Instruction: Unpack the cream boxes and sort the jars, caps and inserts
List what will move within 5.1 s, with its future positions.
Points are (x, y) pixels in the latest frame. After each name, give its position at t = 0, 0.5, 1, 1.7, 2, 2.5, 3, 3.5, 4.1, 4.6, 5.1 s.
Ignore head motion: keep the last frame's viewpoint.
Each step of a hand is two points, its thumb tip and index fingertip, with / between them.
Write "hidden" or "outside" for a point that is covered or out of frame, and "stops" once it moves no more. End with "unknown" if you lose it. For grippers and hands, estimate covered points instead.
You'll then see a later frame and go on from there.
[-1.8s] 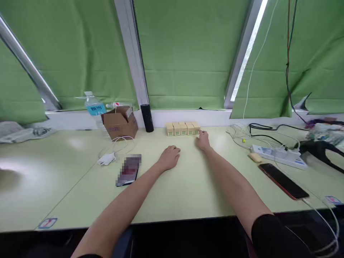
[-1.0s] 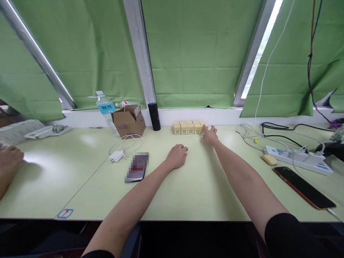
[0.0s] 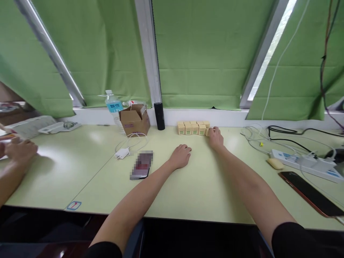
small cream cardboard box: (209, 132) (202, 148) (199, 155) (198, 160) (199, 160) (198, 159) (200, 154) (196, 157) stops
left hand: (189, 154)/(192, 152) (190, 154)/(191, 144) (189, 152)/(193, 144) (193, 162)/(201, 155) (190, 161)/(200, 155) (192, 161)/(197, 155) (192, 155)/(191, 148) (192, 148)/(194, 144) (195, 153)/(196, 144) (190, 148)/(195, 143) (187, 153)/(194, 142)
right hand: (213, 138)/(209, 130) (202, 149)/(204, 138) (199, 161)/(198, 148) (200, 165)/(196, 153) (200, 164)/(197, 154) (200, 163)/(197, 154) (201, 158)/(203, 152) (198, 161)/(200, 149) (201, 162)/(194, 153) (198, 162)/(194, 152) (205, 154)/(203, 156)

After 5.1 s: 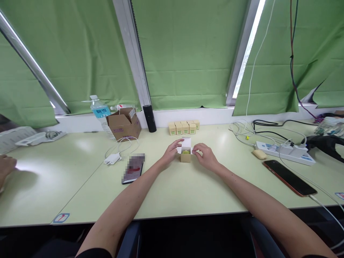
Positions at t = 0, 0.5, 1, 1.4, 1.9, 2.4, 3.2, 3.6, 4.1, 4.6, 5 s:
small cream cardboard box: (185, 155) (184, 154) (185, 154) (184, 151) (181, 145) (185, 143) (193, 141) (193, 141) (191, 143) stops
small green jar: (185, 152) (185, 151) (187, 148) (201, 141) (199, 147) stops
left hand: (177, 152)/(184, 141) (180, 151)/(184, 141) (189, 160)/(185, 141) (185, 156)/(181, 139) (180, 143)/(176, 136) (181, 141)/(181, 136) (194, 154)/(186, 138) (193, 153)/(186, 139) (191, 153)/(184, 141) (193, 157)/(187, 142) (190, 151)/(187, 141)
right hand: (194, 151)/(193, 154) (189, 154)/(183, 155) (193, 147)/(186, 146) (200, 143)/(200, 139) (198, 149)/(198, 144) (194, 146)/(187, 148) (195, 146)/(193, 142) (193, 147)/(195, 143) (193, 147)/(194, 143) (198, 142)/(197, 143) (196, 143)/(197, 144)

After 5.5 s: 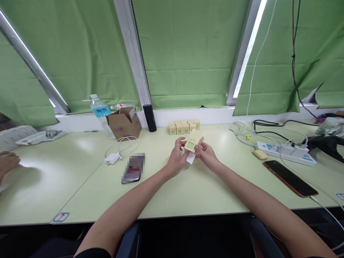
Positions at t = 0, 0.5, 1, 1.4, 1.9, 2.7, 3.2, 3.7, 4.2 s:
small cream cardboard box: (193, 145) (194, 147) (196, 150) (193, 152) (192, 152) (166, 138) (166, 142) (166, 143) (163, 140)
left hand: (190, 151)/(185, 139) (191, 152)/(185, 139) (194, 151)/(193, 150) (191, 147)/(189, 149) (191, 147)/(189, 149) (163, 135)/(161, 137) (161, 142)/(157, 137) (162, 135)/(159, 137) (187, 158)/(187, 153)
right hand: (194, 145)/(192, 143) (195, 145)/(193, 142) (193, 150)/(194, 146) (194, 148)/(193, 148) (195, 147)/(194, 151) (192, 148)/(192, 148) (186, 157)/(188, 159) (200, 143)/(200, 147) (199, 145)/(199, 146)

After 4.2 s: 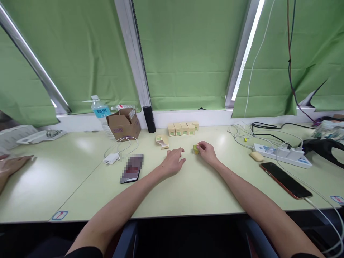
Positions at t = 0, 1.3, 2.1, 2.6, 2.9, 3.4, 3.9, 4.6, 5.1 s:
small green jar: (196, 149) (194, 149) (174, 145) (174, 145) (176, 146) (178, 148) (180, 149) (183, 154) (182, 154)
clear plastic cap: hidden (186, 158) (186, 158) (201, 143) (206, 143) stops
small white insert: hidden (191, 152) (175, 146) (175, 146) (176, 148) (178, 149) (180, 151) (186, 154) (185, 154)
left hand: (184, 159)/(185, 154) (190, 164)/(186, 150) (178, 147)/(173, 144) (178, 146)/(172, 144) (180, 148)/(173, 145) (182, 149)/(175, 147) (185, 150)/(177, 148) (186, 152)/(185, 151) (186, 153)/(185, 152)
right hand: (197, 146)/(197, 147) (196, 143)/(197, 147) (192, 159)/(189, 162) (206, 145)/(202, 147) (211, 147)/(206, 144) (210, 146)/(206, 143) (194, 149)/(191, 141) (188, 157)/(183, 152) (187, 156)/(183, 153)

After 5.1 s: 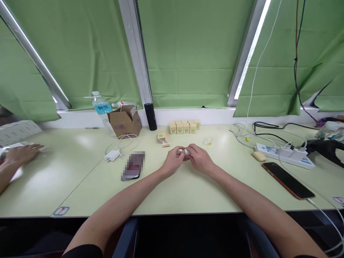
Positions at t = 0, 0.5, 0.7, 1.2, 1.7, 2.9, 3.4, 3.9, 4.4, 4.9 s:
small white insert: (187, 152) (189, 150) (189, 149) (199, 135) (198, 141) stops
left hand: (188, 151)/(187, 151) (187, 150)/(186, 148) (187, 157)/(187, 149) (183, 152)/(180, 146) (183, 153)/(180, 145) (189, 158)/(190, 147) (186, 152)/(186, 152) (187, 154)/(184, 154) (187, 157)/(186, 145) (191, 158)/(189, 149)
right hand: (188, 154)/(185, 151) (189, 152)/(186, 149) (190, 152)/(187, 149) (198, 137)/(198, 135) (201, 144)/(198, 140) (188, 156)/(185, 147) (189, 157)/(186, 147) (188, 158)/(185, 147) (190, 155)/(189, 150) (190, 157)/(186, 153)

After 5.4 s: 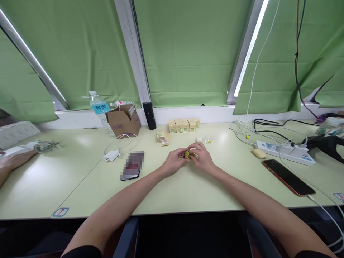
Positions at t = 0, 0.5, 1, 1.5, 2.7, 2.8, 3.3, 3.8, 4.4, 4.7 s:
small green jar: (188, 154) (184, 153) (182, 152) (177, 141) stops
left hand: (190, 161)/(192, 153) (186, 159)/(186, 149) (185, 156)/(183, 151) (176, 145)/(177, 140) (181, 151)/(180, 144) (181, 151)/(180, 144) (180, 152)/(182, 145) (183, 157)/(187, 154) stops
right hand: (189, 154)/(187, 158) (188, 152)/(186, 155) (191, 142)/(190, 143) (191, 142)/(189, 143) (193, 155)/(190, 157) (192, 155)/(190, 157) (192, 155)/(191, 157) (202, 131)/(199, 129) (197, 131)/(193, 125) (195, 132)/(192, 126)

